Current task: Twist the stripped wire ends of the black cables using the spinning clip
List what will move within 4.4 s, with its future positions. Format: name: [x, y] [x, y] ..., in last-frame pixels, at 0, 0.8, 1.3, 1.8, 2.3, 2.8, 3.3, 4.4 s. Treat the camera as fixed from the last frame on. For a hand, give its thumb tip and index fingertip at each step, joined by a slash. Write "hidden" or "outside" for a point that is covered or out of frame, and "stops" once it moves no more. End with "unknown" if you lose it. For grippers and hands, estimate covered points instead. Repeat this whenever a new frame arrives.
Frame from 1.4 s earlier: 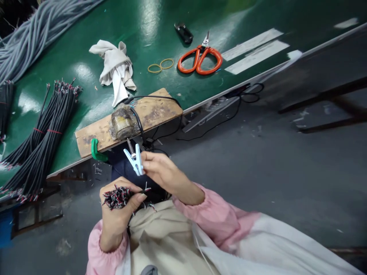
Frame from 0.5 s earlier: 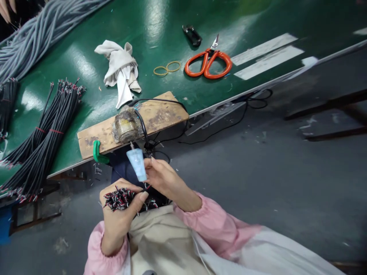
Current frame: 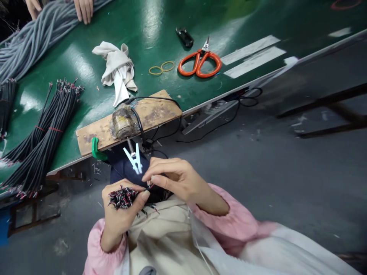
bundle of black cables with stripped ends: [123, 198] [114, 195] [119, 199] [117, 197] [119, 196] [126, 208] [121, 200] [125, 203]
left hand: [146, 189]/[146, 193] [135, 183]/[136, 189] [142, 188]/[141, 192] [139, 185]/[137, 189] [142, 184]/[139, 187] [150, 200]/[151, 199] [140, 181]/[138, 187] [144, 189]/[139, 188]
right hand: [148, 178]/[142, 184] [146, 188]/[140, 192] [145, 181]/[139, 183] [142, 186]/[141, 180] [145, 184]/[143, 189] [147, 180]/[145, 184] [135, 141]/[123, 160] [148, 186]/[140, 189]

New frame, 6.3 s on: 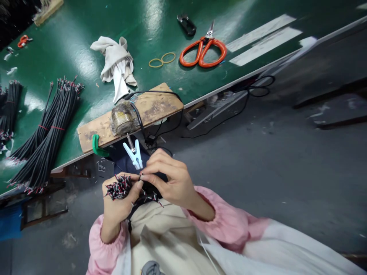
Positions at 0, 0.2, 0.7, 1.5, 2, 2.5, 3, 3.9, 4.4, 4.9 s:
bundle of black cables with stripped ends: [120, 188] [119, 193] [113, 186] [118, 187] [115, 196] [116, 195] [115, 188] [121, 189] [120, 196] [121, 188]
left hand: [140, 179]/[142, 182] [142, 182]/[143, 187] [139, 175]/[139, 178] [138, 180]/[137, 181] [134, 182]/[136, 196] [137, 181]/[138, 192] [140, 178]/[137, 181] [140, 180]/[136, 184] [142, 185]/[140, 202] [145, 183]/[139, 187]
right hand: [140, 173]/[140, 180] [143, 175]/[144, 182] [132, 141]/[124, 157] [149, 175]/[141, 184] [139, 178]/[135, 180] [138, 177]/[137, 179] [134, 139]/[130, 160] [138, 174]/[141, 180] [143, 178]/[133, 180] [144, 176]/[140, 185]

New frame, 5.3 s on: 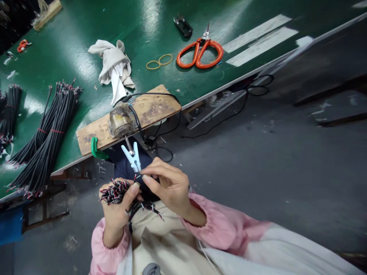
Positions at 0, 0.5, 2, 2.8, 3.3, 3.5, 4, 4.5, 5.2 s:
left hand: [137, 182]/[138, 191] [139, 182]/[139, 196] [141, 180]/[138, 184] [143, 186]/[143, 192] [136, 184]/[133, 186] [137, 188]/[136, 191] [140, 185]/[141, 189] [145, 187]/[140, 193] [147, 189]/[142, 193]
right hand: [141, 174]/[137, 178] [140, 177]/[139, 178] [131, 144]/[126, 163] [140, 171]/[138, 181] [143, 189]/[141, 196] [139, 181]/[137, 185] [140, 185]/[139, 179] [143, 181]/[141, 185] [141, 173]/[137, 182]

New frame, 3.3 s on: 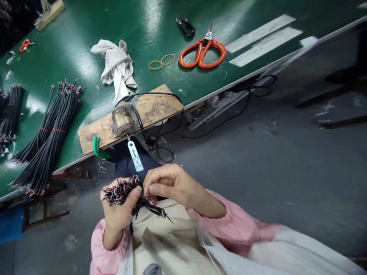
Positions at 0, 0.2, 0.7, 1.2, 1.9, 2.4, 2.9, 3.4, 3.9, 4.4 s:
bundle of black cables with stripped ends: [120, 192] [119, 196] [121, 195] [122, 197] [119, 193] [116, 194] [116, 193] [117, 193] [116, 184] [120, 190]
left hand: [137, 184]/[135, 185] [138, 187]/[137, 190] [142, 184]/[142, 188] [147, 187]/[142, 192] [149, 188]/[144, 192] [144, 186]/[142, 193] [141, 183]/[142, 192] [146, 184]/[141, 187] [140, 175]/[139, 179] [143, 181]/[146, 189]
right hand: [145, 188]/[143, 195] [141, 180]/[139, 184] [142, 184]/[141, 178] [145, 179]/[143, 184] [144, 172]/[139, 181] [142, 177]/[140, 185] [142, 180]/[139, 186] [135, 158]/[138, 164] [133, 141]/[125, 162] [142, 162]/[144, 166]

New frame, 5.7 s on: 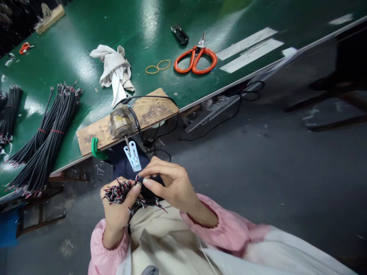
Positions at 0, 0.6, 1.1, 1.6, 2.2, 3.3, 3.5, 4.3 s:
bundle of black cables with stripped ends: [118, 192] [119, 194] [113, 190] [115, 186] [117, 195] [116, 194] [112, 190] [119, 193]
left hand: [138, 182]/[136, 190] [148, 186]/[144, 194] [138, 179]/[135, 184] [138, 175]/[138, 182] [136, 186]/[134, 192] [141, 185]/[137, 188] [136, 181]/[132, 184] [142, 184]/[140, 187]
right hand: [140, 178]/[138, 181] [143, 187]/[144, 192] [128, 144]/[126, 161] [137, 139]/[130, 161] [139, 175]/[139, 180] [135, 155]/[137, 166] [121, 144]/[124, 162] [139, 165]/[141, 169]

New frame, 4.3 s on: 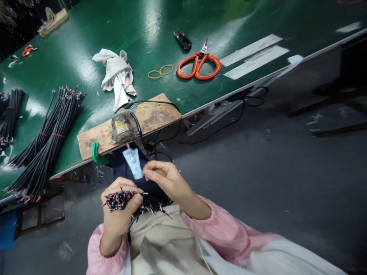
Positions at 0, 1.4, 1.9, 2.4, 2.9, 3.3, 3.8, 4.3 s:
bundle of black cables with stripped ends: [120, 200] [116, 202] [119, 202] [118, 201] [116, 193] [120, 199] [118, 208] [117, 207]
left hand: [143, 191]/[142, 195] [137, 191]/[134, 195] [139, 189]/[138, 201] [142, 191]/[139, 195] [138, 181]/[137, 188] [140, 188]/[140, 192] [141, 196]/[141, 204] [141, 195]/[140, 200]
right hand: [141, 172]/[142, 176] [142, 183]/[140, 192] [145, 185]/[140, 193] [135, 161]/[135, 173] [131, 147]/[124, 168] [143, 163]/[140, 173] [141, 186]/[138, 194] [146, 192]/[137, 193]

